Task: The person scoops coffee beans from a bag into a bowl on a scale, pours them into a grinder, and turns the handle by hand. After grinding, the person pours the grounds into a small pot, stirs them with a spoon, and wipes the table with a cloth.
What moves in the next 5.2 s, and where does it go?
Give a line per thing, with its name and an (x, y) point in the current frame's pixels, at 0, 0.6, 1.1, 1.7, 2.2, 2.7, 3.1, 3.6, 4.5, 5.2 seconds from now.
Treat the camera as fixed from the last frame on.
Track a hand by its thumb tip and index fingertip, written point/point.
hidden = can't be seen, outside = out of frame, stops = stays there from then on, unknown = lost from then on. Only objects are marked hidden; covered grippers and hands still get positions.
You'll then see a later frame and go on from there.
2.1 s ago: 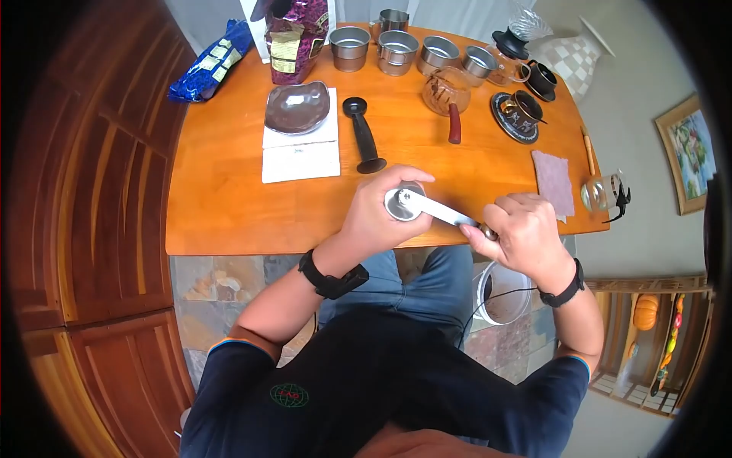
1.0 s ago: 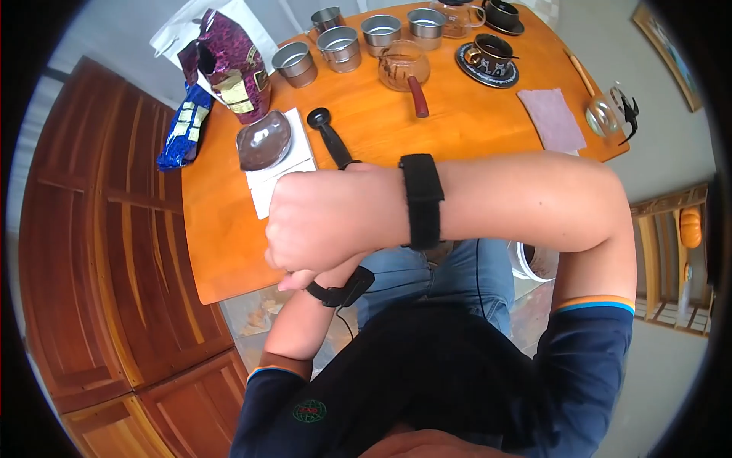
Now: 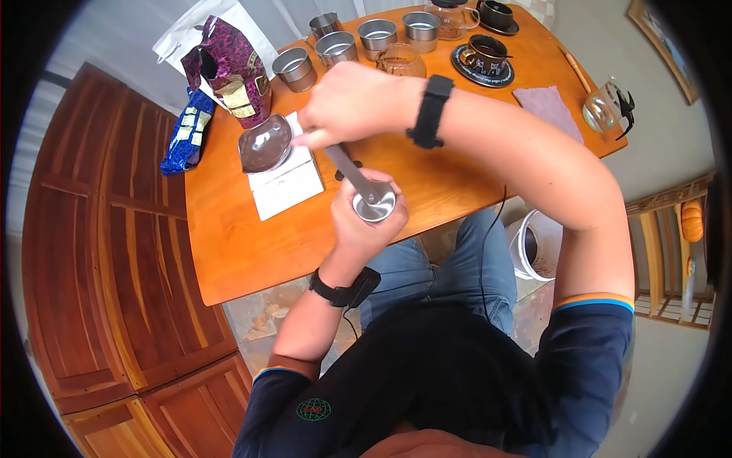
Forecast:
steel hand-crank coffee grinder: (373, 202) (378, 197) (380, 196) hidden hidden (371, 198) (365, 181) (362, 187) (371, 191) (379, 184)
left hand: (400, 196)/(385, 177) (398, 196)/(381, 178) (410, 195)/(390, 175) (397, 204)/(380, 177) (418, 193)/(400, 162) (392, 198)/(374, 180) (385, 186)/(362, 166) (390, 187)/(378, 170) (397, 190)/(378, 172) (396, 189)/(374, 172)
right hand: (302, 144)/(331, 124) (436, 164)/(473, 158) (388, 295)/(421, 275) (309, 280)/(328, 243) (291, 247)/(309, 201) (336, 123)/(367, 111) (428, 186)/(464, 180) (362, 292)/(384, 262) (273, 183)/(289, 153) (432, 162)/(468, 157)

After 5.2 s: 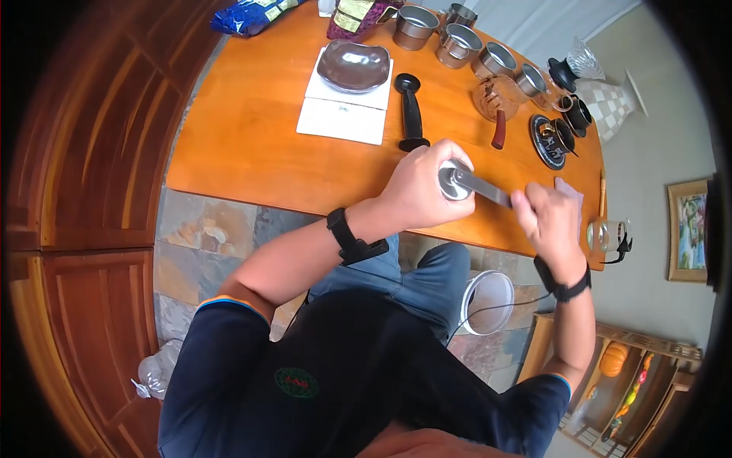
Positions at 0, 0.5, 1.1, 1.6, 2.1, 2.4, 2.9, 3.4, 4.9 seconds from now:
steel hand-crank coffee grinder: (456, 180) (460, 183) (464, 185) (467, 187) (459, 185) (452, 180) (452, 175) (458, 171) (457, 202)
left hand: (469, 194)/(463, 168) (472, 198)/(466, 170) (474, 203)/(476, 182) (478, 204)/(477, 175) (472, 198)/(469, 175) (466, 193)/(462, 169) (464, 190)/(459, 163) (469, 184)/(464, 166) (475, 209)/(477, 190)
right hand: (513, 195)/(535, 210) (415, 277)/(455, 264) (385, 244)/(416, 218) (381, 133)/(417, 114) (412, 98)/(437, 97) (456, 97)/(478, 105) (499, 220)/(523, 234) (386, 263)/(418, 239) (380, 155)/(407, 137)

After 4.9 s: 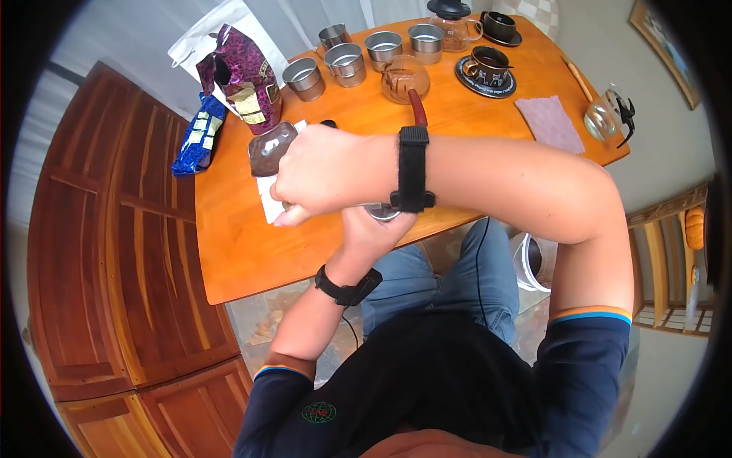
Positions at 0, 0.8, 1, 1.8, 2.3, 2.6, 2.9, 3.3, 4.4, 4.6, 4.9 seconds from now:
steel hand-crank coffee grinder: (383, 211) (364, 197) (358, 195) (363, 199) (366, 201) (374, 197) (367, 196) (352, 199) (372, 204) (371, 202) (372, 197)
left hand: (412, 203)/(402, 185) (378, 195)/(356, 180) (384, 195)/(361, 180) (387, 198)/(384, 188) (393, 201)/(372, 184) (386, 197)/(364, 181) (391, 198)/(368, 181) (383, 193)/(363, 179) (395, 204)/(378, 180) (397, 204)/(375, 187) (388, 198)/(367, 180)
right hand: (291, 222)/(309, 192) (397, 143)/(429, 139) (416, 231)/(444, 219) (295, 267)/(309, 230) (315, 139)/(343, 122) (393, 133)/(421, 131) (417, 243)/(445, 230) (352, 294)/(371, 266) (283, 188)/(305, 156) (307, 152)/(335, 126) (388, 133)/(422, 123)

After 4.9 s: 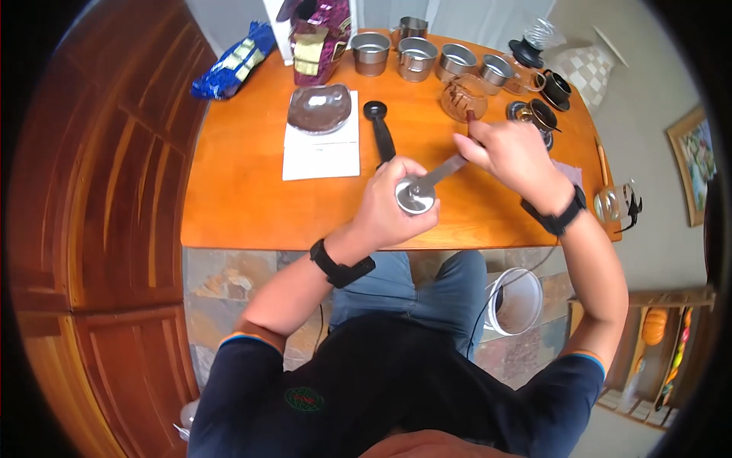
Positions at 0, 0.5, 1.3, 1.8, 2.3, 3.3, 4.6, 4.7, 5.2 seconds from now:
right hand: (459, 143)/(487, 148) (432, 274)/(468, 261) (318, 206)/(338, 172) (399, 117)/(425, 116) (464, 148)/(492, 160) (438, 265)/(472, 260) (363, 118)/(389, 107) (391, 112)/(420, 106) (415, 115)/(444, 118)

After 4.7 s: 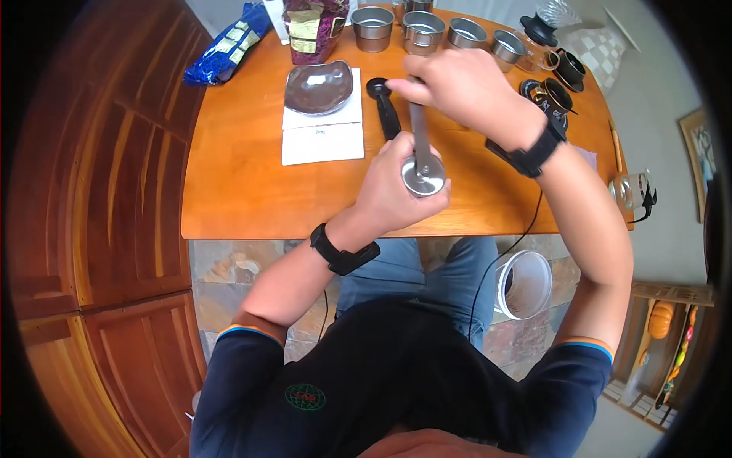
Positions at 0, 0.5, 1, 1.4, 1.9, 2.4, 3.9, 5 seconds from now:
right hand: (396, 90)/(428, 83) (423, 93)/(454, 96) (490, 186)/(523, 200) (485, 202)/(518, 215) (484, 203)/(517, 216) (485, 209)/(518, 221) (354, 259)/(381, 233) (404, 93)/(430, 86)

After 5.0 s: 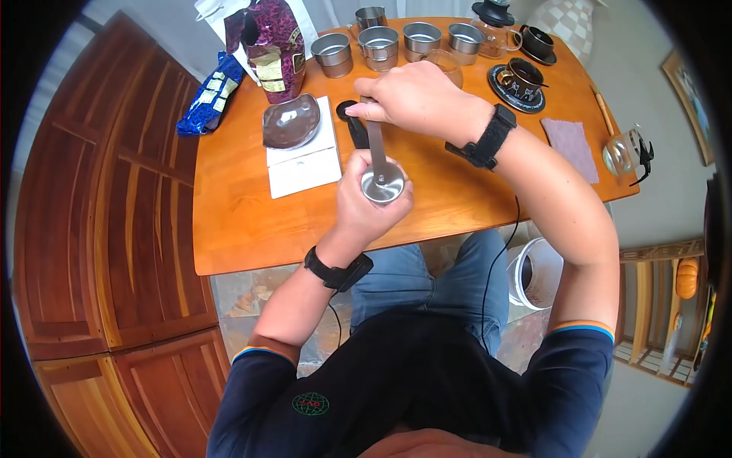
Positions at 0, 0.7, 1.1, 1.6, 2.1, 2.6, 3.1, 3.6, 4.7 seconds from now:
steel hand-crank coffee grinder: (382, 182) (382, 181) (382, 181) (391, 185) (392, 187) (392, 186) (392, 187) (392, 186) (408, 203)
left hand: (404, 184)/(386, 166) (408, 184)/(386, 163) (411, 186)/(386, 165) (417, 189)/(395, 166) (419, 192)/(399, 167) (419, 191)/(397, 168) (419, 192)/(397, 168) (417, 191)/(397, 168) (427, 221)/(420, 187)
right hand: (353, 114)/(380, 100) (377, 116)/(388, 82) (458, 182)/(459, 164) (457, 188)/(453, 182) unknown

